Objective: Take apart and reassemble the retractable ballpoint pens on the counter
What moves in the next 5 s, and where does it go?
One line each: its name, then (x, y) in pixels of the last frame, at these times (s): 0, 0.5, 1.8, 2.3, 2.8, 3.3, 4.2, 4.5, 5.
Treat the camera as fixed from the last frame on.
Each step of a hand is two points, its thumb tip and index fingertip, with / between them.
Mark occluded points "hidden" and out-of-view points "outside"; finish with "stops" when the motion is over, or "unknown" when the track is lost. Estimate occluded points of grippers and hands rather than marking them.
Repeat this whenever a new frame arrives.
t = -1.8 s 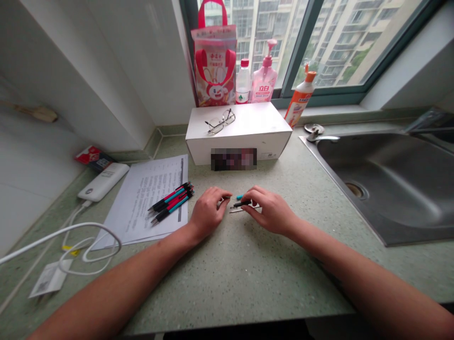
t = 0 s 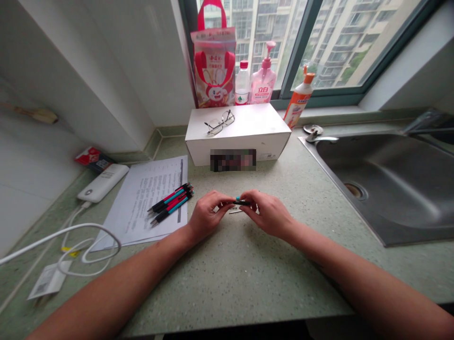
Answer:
black grip section of teal pen: (241, 202) (236, 203) (242, 220) stops
left hand: (233, 205)/(235, 202) (234, 205)/(235, 202) (237, 213)/(236, 211) (233, 207)/(232, 208) (235, 207)/(234, 208) (239, 209)/(242, 203) (235, 205)/(236, 204) stops
right hand: (240, 207)/(240, 199) (241, 204)/(240, 205) (248, 208)/(250, 211) (254, 205)/(255, 209) (243, 207)/(244, 208) (247, 200)/(243, 199) (248, 202)/(244, 203) (248, 202)/(243, 201) (245, 203)/(240, 203)

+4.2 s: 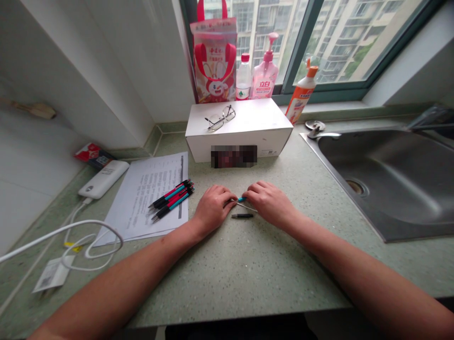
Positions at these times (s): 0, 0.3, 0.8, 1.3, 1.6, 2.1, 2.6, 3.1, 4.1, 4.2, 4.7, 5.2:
teal pen barrel: (242, 199) (242, 198) (239, 200) (251, 184) (254, 181) (252, 184) hidden hidden (241, 192) (242, 193) (240, 197) (240, 199)
black grip section of teal pen: (243, 216) (243, 216) (243, 216) (243, 216) (243, 216) (243, 216) (243, 216) (230, 192) (233, 191) (234, 193) (234, 196) (234, 199)
thin white ink refill: (245, 207) (246, 207) (245, 208) (243, 194) (236, 184) (236, 186) (237, 179) (240, 180) hidden hidden hidden hidden
left hand: (236, 201)/(237, 201) (236, 201)/(237, 201) (236, 201)/(234, 201) (228, 195)/(228, 197) (219, 188)/(222, 188) (221, 188)/(223, 190) (232, 194)/(227, 181) (230, 194)/(230, 192) (229, 192)/(231, 191) (230, 193)/(232, 193) (232, 197)/(234, 201) (234, 199)/(235, 203)
right hand: (249, 198)/(245, 199) (249, 198)/(244, 198) (246, 199)/(241, 199) (257, 184)/(252, 184) (259, 182)/(255, 181) (257, 184)/(253, 183) (261, 187)/(245, 179) (263, 186)/(247, 180) (246, 195)/(240, 193) (246, 194)/(240, 193) (247, 197)/(239, 197) (244, 201)/(239, 202)

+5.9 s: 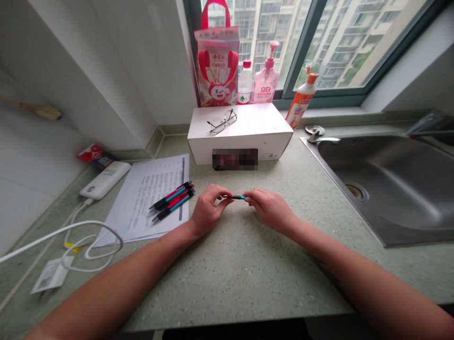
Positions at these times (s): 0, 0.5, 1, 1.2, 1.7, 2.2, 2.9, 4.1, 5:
black grip section of teal pen: (236, 197) (237, 197) (239, 203) (238, 201) (238, 207) (237, 208) (237, 208) (236, 207) (232, 198)
left hand: (234, 198)/(231, 196) (234, 198)/(231, 197) (237, 206)/(239, 206) (236, 203)/(236, 200) (237, 211)/(239, 209) (235, 210)/(239, 208) (236, 210)/(238, 208) (236, 209)/(239, 207) (233, 201)/(235, 197)
right hand: (247, 198)/(243, 199) (247, 198)/(243, 199) (248, 203)/(246, 210) (251, 192)/(248, 196) (250, 179)/(245, 171) (245, 183)/(243, 166) (245, 184)/(242, 167) (246, 184)/(242, 170) (247, 186)/(246, 183)

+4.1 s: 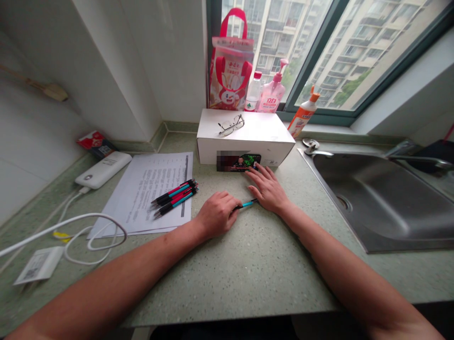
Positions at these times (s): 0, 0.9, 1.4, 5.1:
teal pen barrel: (248, 204) (247, 195) (246, 194) (277, 182)
black grip section of teal pen: (238, 208) (236, 198) (235, 201) hidden
left hand: (238, 210)/(240, 208) (236, 202)/(239, 198) (235, 205)/(237, 202) (239, 225)/(254, 219)
right hand: (249, 187)/(245, 173) (251, 189)/(249, 185) (252, 184)/(253, 173) (273, 183)/(272, 170)

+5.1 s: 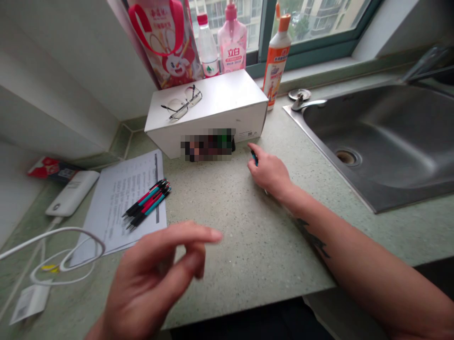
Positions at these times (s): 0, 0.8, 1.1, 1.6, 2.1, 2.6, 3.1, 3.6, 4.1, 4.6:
teal pen barrel: (255, 158) (267, 156) (267, 156) (271, 163) stops
red pen barrel: hidden (156, 206) (156, 203) (195, 214) (209, 203) (212, 192) (211, 199) (208, 201) stops
black grip section of red pen: hidden (142, 218) (141, 216) (172, 209) (203, 203) (205, 195) (205, 200) stops
left hand: (187, 233)/(204, 221) (149, 215)/(149, 208) (147, 214)/(149, 208) (186, 218)/(194, 211) (204, 199)/(212, 200) (199, 199)/(202, 195) (197, 197)/(199, 212) (197, 197)/(199, 213) (197, 197)/(199, 214) (204, 202)/(208, 201)
right hand: (251, 159)/(249, 144) (271, 159)/(268, 146) (274, 160)/(269, 148) (202, 209)/(201, 201) (212, 200)/(214, 199) (214, 196)/(213, 191) (211, 202)/(212, 196) stops

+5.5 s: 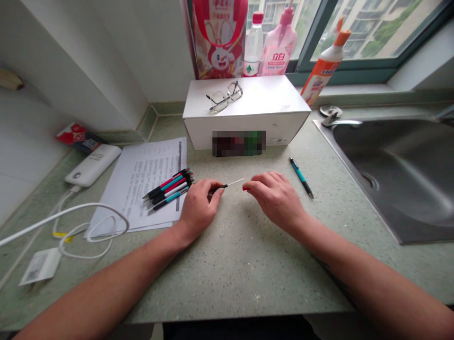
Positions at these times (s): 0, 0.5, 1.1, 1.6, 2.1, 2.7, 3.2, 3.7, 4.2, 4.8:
red pen barrel: (245, 189) (245, 196) (238, 197) (238, 197) (238, 197) (238, 197) (238, 197) (238, 197) hidden hidden
black grip section of red pen: (219, 189) (223, 194) (220, 189) (226, 192) (224, 191) (225, 193) (233, 200) (237, 199) (240, 195) (241, 196)
thin white ink refill: (236, 181) (237, 192) (237, 184) (244, 191) (246, 183) (244, 202) (239, 207) stops
left hand: (222, 190)/(222, 188) (226, 195)/(225, 194) (222, 191)/(222, 190) (230, 194)/(230, 192) (226, 193)/(227, 191) (225, 195)/(228, 193) (235, 204)/(234, 200) (234, 201)/(235, 196) (231, 197)/(230, 198) (232, 198)/(231, 197)
right hand: (250, 189)/(244, 189) (250, 195)/(246, 196) (245, 190)/(241, 189) (244, 194)/(242, 190) (268, 178)/(261, 178) (261, 199)/(258, 202) (241, 206)/(242, 198) (245, 199)/(246, 204) (241, 200)/(240, 196) (239, 201)/(239, 195)

